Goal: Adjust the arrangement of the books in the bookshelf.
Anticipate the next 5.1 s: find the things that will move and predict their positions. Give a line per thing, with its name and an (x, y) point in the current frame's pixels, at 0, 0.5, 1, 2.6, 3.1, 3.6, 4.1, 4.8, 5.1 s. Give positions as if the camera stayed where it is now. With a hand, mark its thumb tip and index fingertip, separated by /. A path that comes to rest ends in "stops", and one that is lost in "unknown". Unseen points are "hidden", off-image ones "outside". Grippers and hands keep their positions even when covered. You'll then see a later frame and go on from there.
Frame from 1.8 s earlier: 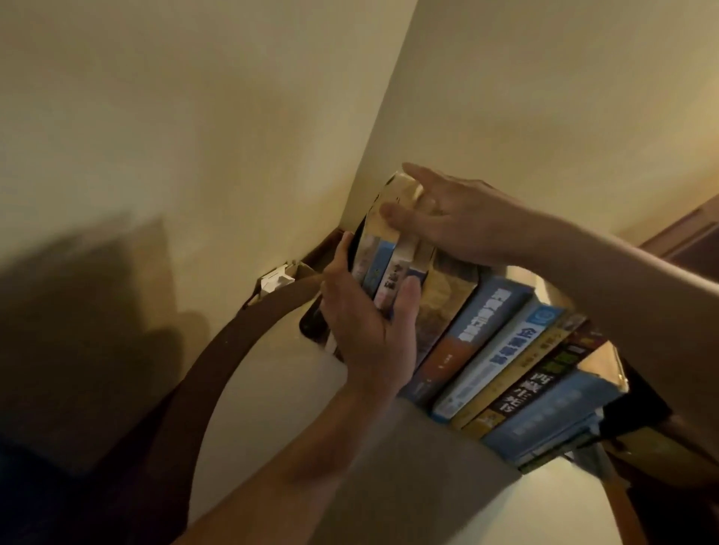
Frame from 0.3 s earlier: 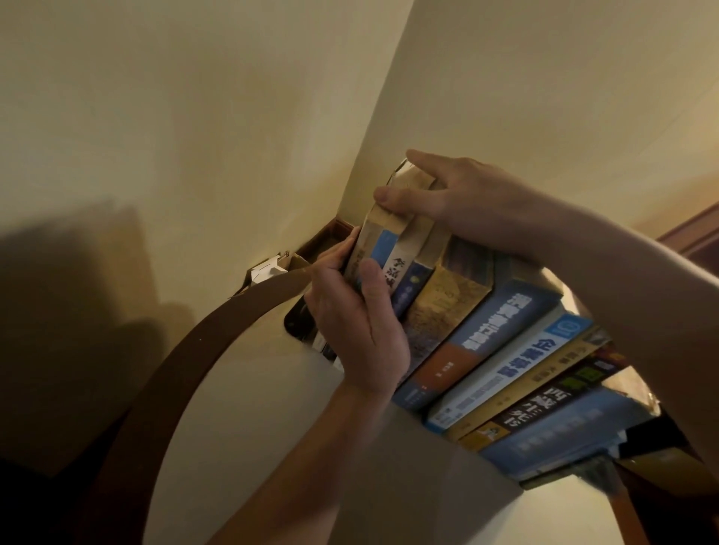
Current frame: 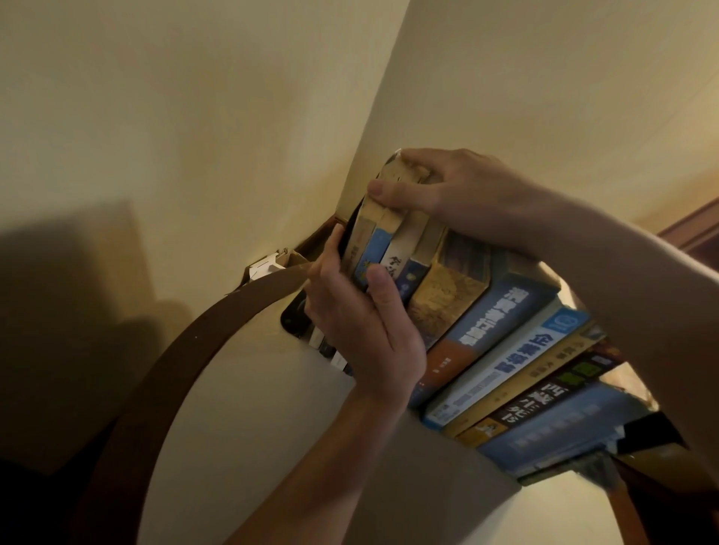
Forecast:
small thin light-blue book: (567, 454) (567, 454) (567, 454) (567, 454) (567, 454) (567, 454) (567, 454) (567, 454) (577, 404)
left hand: (368, 264)/(340, 230) (365, 269)/(336, 228) (371, 258)/(326, 217) (562, 211)/(568, 147) (577, 242)/(567, 199) (564, 241)/(566, 198) (573, 244)/(567, 197) (661, 286)/(622, 230) (643, 280)/(617, 232)
right hand: (369, 179)/(396, 147) (372, 170)/(400, 132) (383, 172)/(394, 139) (541, 371)/(645, 358) (519, 349)/(554, 383) (514, 349)/(546, 375) (495, 340)/(553, 379) (587, 435)/(624, 418) (587, 411)/(601, 397)

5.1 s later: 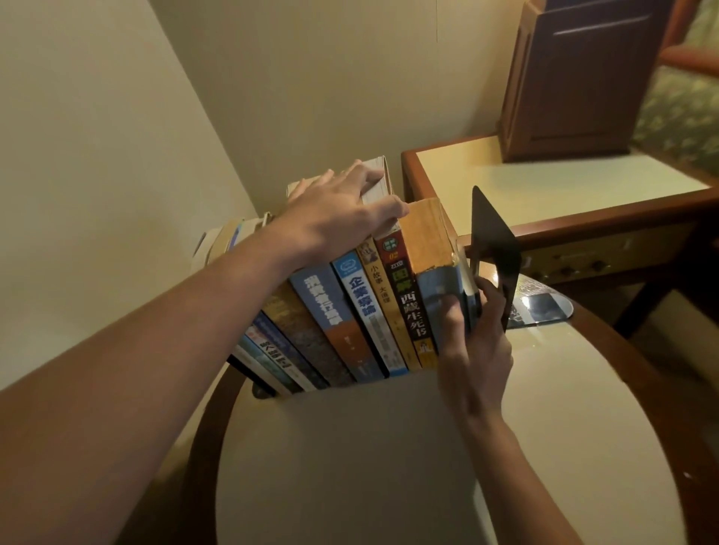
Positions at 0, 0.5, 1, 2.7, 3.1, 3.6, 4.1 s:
small thin light-blue book: (469, 292) (466, 284) (466, 286) (468, 336) stops
left hand: (406, 196)/(386, 167) (404, 195)/(385, 168) (405, 193)/(384, 166) (313, 202)/(315, 175) (164, 302)/(128, 268) (230, 304)/(193, 314) (251, 295)/(207, 311)
right hand: (452, 302)/(470, 278) (473, 306)/(474, 277) (482, 301)/(464, 282) (328, 291)/(391, 275) (284, 391)/(281, 343) (189, 260)/(206, 224) (192, 271)/(229, 238)

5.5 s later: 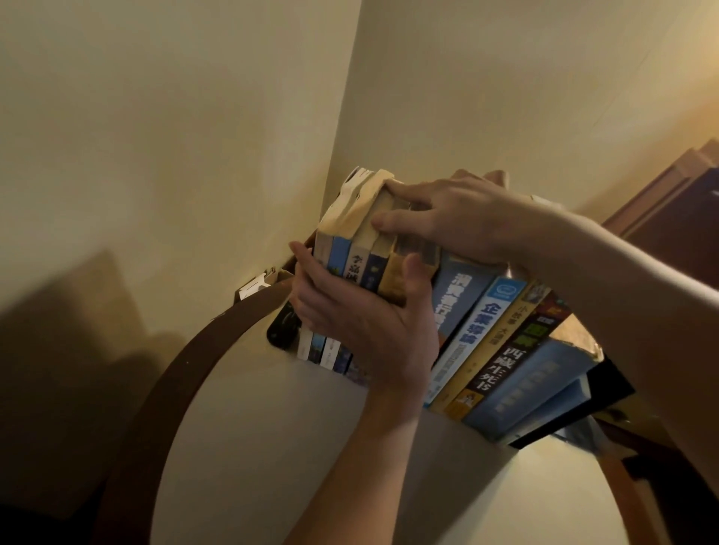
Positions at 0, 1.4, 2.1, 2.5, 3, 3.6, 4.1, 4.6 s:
small thin light-blue book: (550, 410) (550, 410) (550, 410) (564, 399) (580, 384) (581, 408) (565, 419) (527, 300)
left hand: (412, 249)/(302, 244) (499, 237)/(501, 205) (463, 217)/(466, 188) (474, 222)/(476, 196) (485, 223)/(480, 193) (470, 222)/(473, 194) (453, 220)/(457, 192) (441, 219)/(449, 192)
right hand: (371, 209)/(384, 179) (517, 307)/(507, 251) (502, 338)/(555, 241) (537, 402)/(599, 308) (531, 431)/(583, 375) (564, 431)/(574, 395) (657, 535)/(692, 431) (561, 385)/(618, 315)

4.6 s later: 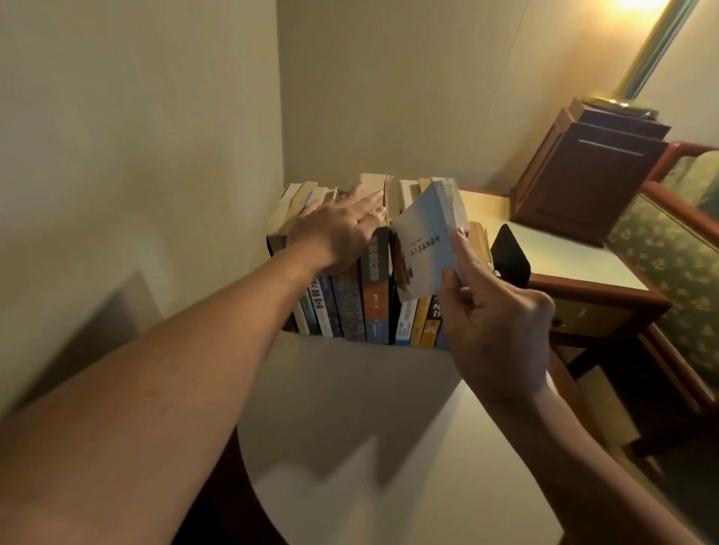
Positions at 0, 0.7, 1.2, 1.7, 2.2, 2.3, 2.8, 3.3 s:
small thin light-blue book: (427, 242) (401, 296) (397, 315) stops
left hand: (378, 209)/(381, 189) (394, 207)/(397, 188) (408, 210)/(409, 192) (408, 210)/(410, 192) (405, 210)/(410, 192) (404, 209)/(409, 192) (405, 209)/(410, 192) (401, 200)/(404, 185)
right hand: (448, 277)/(463, 236) (409, 290)/(408, 259) (408, 304)/(406, 266) (417, 333)/(416, 323) (394, 313)/(450, 282) (393, 313)/(450, 282) (395, 312)/(450, 283) (413, 329)/(469, 307)

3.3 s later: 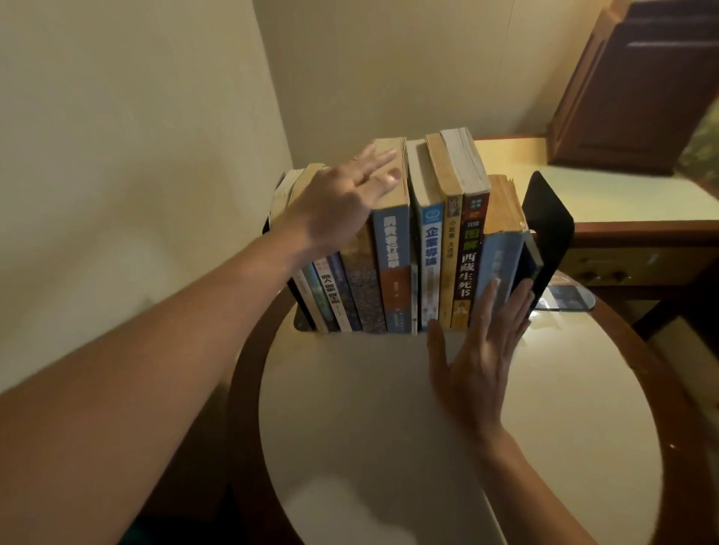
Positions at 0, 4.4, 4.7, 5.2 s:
left hand: (393, 168)/(398, 150) (289, 161)/(301, 165) (275, 193)/(312, 189) (300, 197)/(319, 188)
right hand: (436, 316)/(499, 282) (439, 324)/(508, 290) (493, 314)/(563, 260) (487, 308)/(534, 245)

